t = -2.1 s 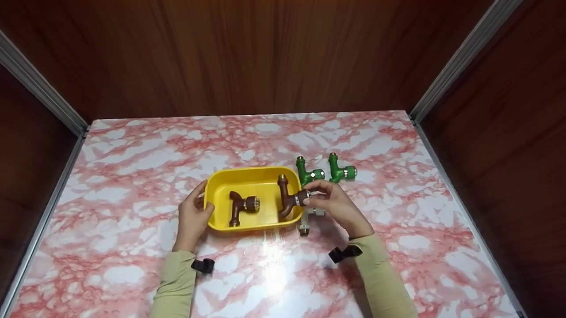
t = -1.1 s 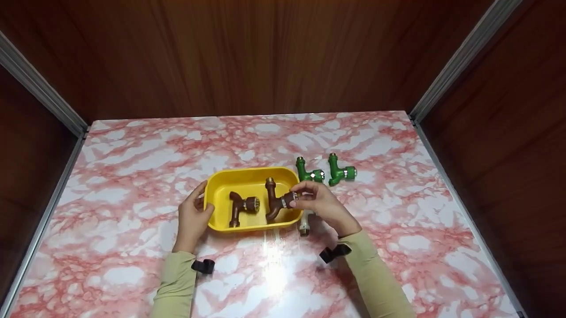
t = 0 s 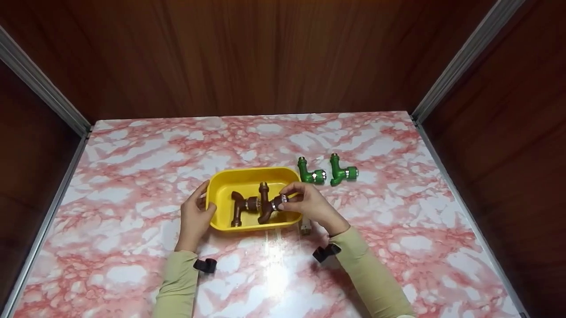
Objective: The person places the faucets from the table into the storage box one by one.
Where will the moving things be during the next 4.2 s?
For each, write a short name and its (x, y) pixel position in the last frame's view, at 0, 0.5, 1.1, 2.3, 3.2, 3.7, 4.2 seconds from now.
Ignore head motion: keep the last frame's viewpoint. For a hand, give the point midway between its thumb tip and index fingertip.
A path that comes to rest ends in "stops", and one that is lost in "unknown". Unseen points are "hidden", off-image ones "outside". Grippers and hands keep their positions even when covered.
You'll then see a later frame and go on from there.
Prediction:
right hand: (285, 198) (284, 200) (281, 201) (274, 201) (275, 192) (276, 189) (278, 189)

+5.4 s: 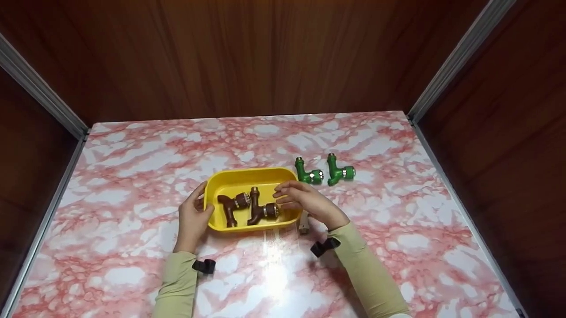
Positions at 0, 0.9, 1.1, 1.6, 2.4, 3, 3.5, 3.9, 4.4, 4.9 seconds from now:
right hand: (284, 187) (290, 185) (294, 184) (303, 183) (324, 180) (335, 185) (334, 189) (336, 189) (332, 193) (331, 193)

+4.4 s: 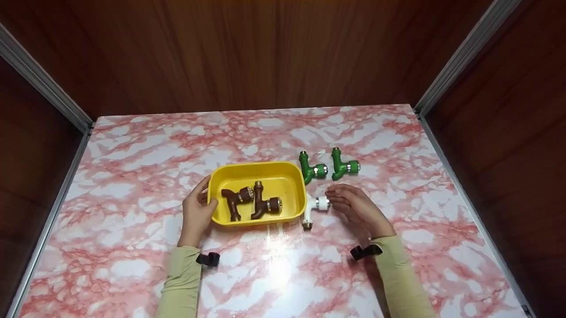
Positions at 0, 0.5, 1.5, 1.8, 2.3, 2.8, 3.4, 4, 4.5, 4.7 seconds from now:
right hand: (336, 188) (335, 188) (330, 193) stops

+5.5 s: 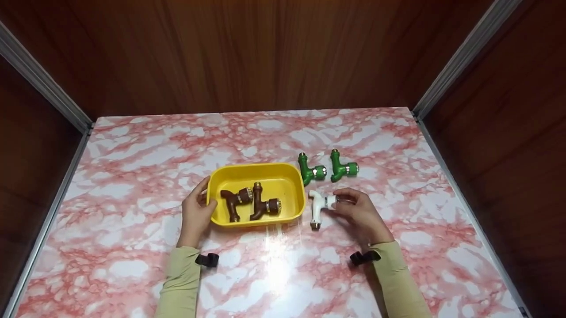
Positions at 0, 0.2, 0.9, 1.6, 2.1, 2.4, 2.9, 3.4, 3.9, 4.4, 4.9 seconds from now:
white faucet: (319, 203) (321, 203) (330, 201) (332, 198) (328, 197) (324, 196) (314, 194) (307, 193) (300, 193) (290, 192) (282, 191)
right hand: (338, 198) (339, 198) (349, 196) (352, 193) (349, 192) (345, 191) (334, 189) (327, 188) (320, 188) (309, 188) (301, 187)

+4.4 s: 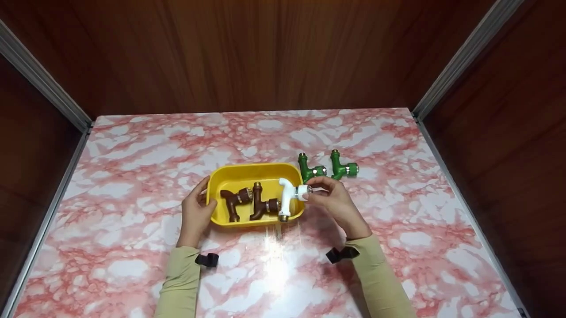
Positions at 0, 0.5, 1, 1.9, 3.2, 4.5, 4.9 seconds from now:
white faucet: (290, 193) (282, 192) (275, 190) (265, 193) (263, 195) stops
right hand: (309, 188) (301, 188) (293, 185) (283, 188) (279, 192) (278, 191) (280, 187)

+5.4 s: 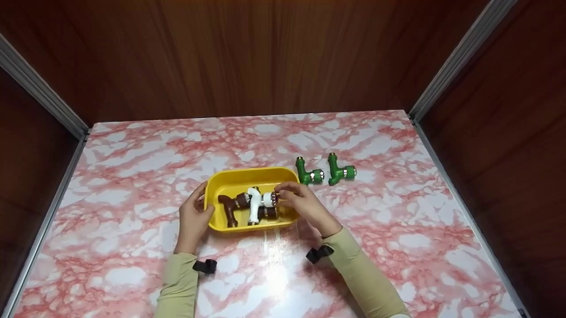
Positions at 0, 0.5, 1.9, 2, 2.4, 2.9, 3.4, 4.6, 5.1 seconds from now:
right hand: (282, 188) (288, 187) (305, 184) (306, 183) (310, 183) (313, 181) (319, 179) (328, 178) (329, 178)

